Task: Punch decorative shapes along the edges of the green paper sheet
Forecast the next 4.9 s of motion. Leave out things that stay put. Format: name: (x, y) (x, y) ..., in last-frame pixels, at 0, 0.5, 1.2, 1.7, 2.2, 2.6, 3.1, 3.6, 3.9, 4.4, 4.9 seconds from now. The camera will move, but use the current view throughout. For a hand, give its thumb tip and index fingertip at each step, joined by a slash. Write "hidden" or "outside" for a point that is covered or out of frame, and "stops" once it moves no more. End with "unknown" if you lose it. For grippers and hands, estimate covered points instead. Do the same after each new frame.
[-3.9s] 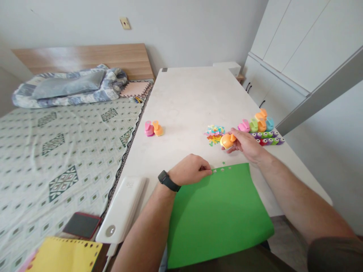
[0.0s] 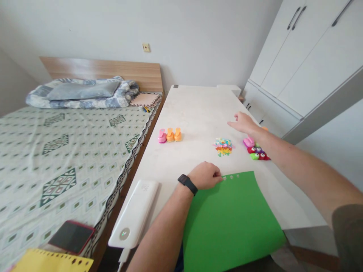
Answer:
green paper sheet: (230, 223) (232, 220) (231, 215) (233, 214) (233, 214) (232, 213) (232, 213) (233, 213) (233, 211) (234, 213) (232, 218)
orange craft punch: (265, 129) (258, 137) (243, 154) (246, 162) (246, 165) (247, 166) (246, 167) (245, 163) (245, 153) (243, 150) (237, 147)

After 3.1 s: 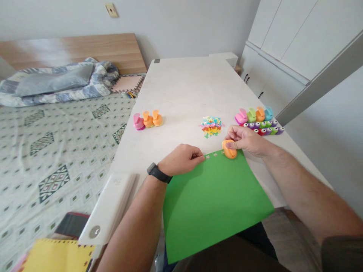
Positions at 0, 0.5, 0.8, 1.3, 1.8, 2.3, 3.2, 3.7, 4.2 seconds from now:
green paper sheet: (214, 200) (215, 200) (216, 198) (217, 200) (216, 203) (217, 211) stops
orange craft punch: (230, 149) (229, 145) (229, 132) (228, 128) (221, 125) (220, 124) (167, 120) stops
left hand: (205, 158)/(201, 163) (206, 159)/(200, 165) (205, 159)/(200, 164) (205, 159)/(200, 165) (205, 161)/(201, 164) (206, 169)/(203, 171) stops
right hand: (225, 146)/(235, 139) (227, 142)/(232, 135) (232, 126)/(239, 126) (234, 123)/(238, 123) (222, 127)/(232, 123) (222, 124)/(230, 122) (161, 115)/(168, 115) (170, 109)/(177, 109) (223, 138)/(224, 145)

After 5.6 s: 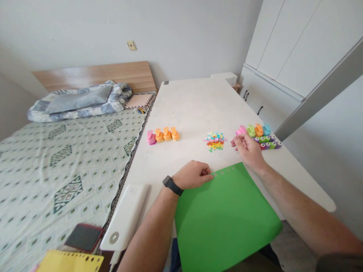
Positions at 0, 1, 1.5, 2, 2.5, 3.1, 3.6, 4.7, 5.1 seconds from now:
green paper sheet: (224, 218) (225, 213) (225, 213) (225, 213) (225, 213) (225, 213) (225, 213) (224, 198) (225, 198)
left hand: (213, 177)/(210, 179) (211, 158)/(209, 166) (212, 159)/(207, 161) (210, 158)/(206, 159) (210, 158)/(206, 160) (214, 162)/(209, 164) (213, 164)/(209, 164) (213, 167)/(209, 161) (223, 172)/(218, 159)
right hand: (235, 139)/(234, 140) (242, 135)/(240, 136) (242, 136)/(240, 136) (239, 137)/(238, 136) (238, 138)/(237, 137) (240, 135)/(240, 135) (241, 135)/(241, 134) (262, 125)/(264, 124) (257, 127)/(261, 124)

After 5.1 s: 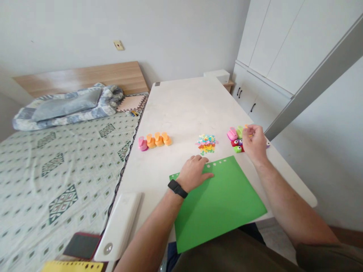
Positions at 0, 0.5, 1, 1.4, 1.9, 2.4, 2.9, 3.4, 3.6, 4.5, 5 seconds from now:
green paper sheet: (217, 201) (216, 201) (216, 205) (214, 203) (212, 204) (212, 205) stops
pink craft punch: (232, 134) (232, 134) (227, 133) (219, 139) (223, 140) (222, 146) (221, 150) (221, 155) (221, 157) (221, 159) (222, 160)
left hand: (213, 176)/(209, 163) (213, 177)/(210, 164) (211, 173)/(210, 166) (208, 166)/(206, 168) (205, 164)/(203, 169) (203, 157)/(205, 169) (206, 162)/(202, 172) (205, 165)/(201, 171) stops
right hand: (245, 130)/(248, 127) (233, 133)/(235, 127) (229, 130)/(227, 127) (223, 138)/(227, 133) (225, 139)/(230, 133) (223, 142)/(224, 136) (222, 145)/(221, 139) (220, 149)/(217, 144) (220, 151)/(216, 147) (217, 154)/(219, 152) (216, 153)/(223, 150)

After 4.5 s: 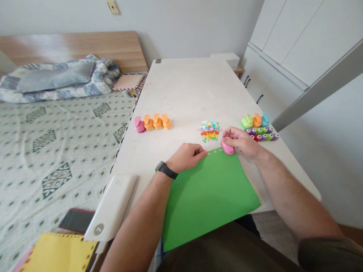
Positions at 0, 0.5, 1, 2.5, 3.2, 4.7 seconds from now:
pink craft punch: (228, 146) (229, 147) (228, 137) (225, 130) (224, 132) (220, 130)
right hand: (222, 140)/(224, 139) (221, 139)/(228, 138) (228, 128)/(231, 129) (227, 128)/(230, 121) (228, 127)/(230, 122) (221, 139)/(221, 124)

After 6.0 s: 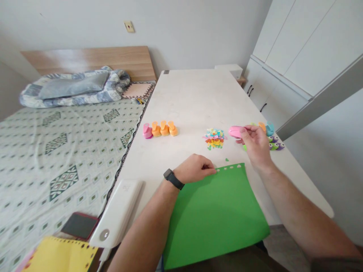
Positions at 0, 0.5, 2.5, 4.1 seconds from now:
pink craft punch: (236, 132) (227, 144) (146, 145) (144, 144)
left hand: (217, 171)/(213, 174) (216, 171)/(213, 174) (212, 169)/(218, 154) unknown
right hand: (242, 131)/(244, 129) (231, 137)/(230, 140) (143, 151)/(144, 142) (170, 130)/(175, 127)

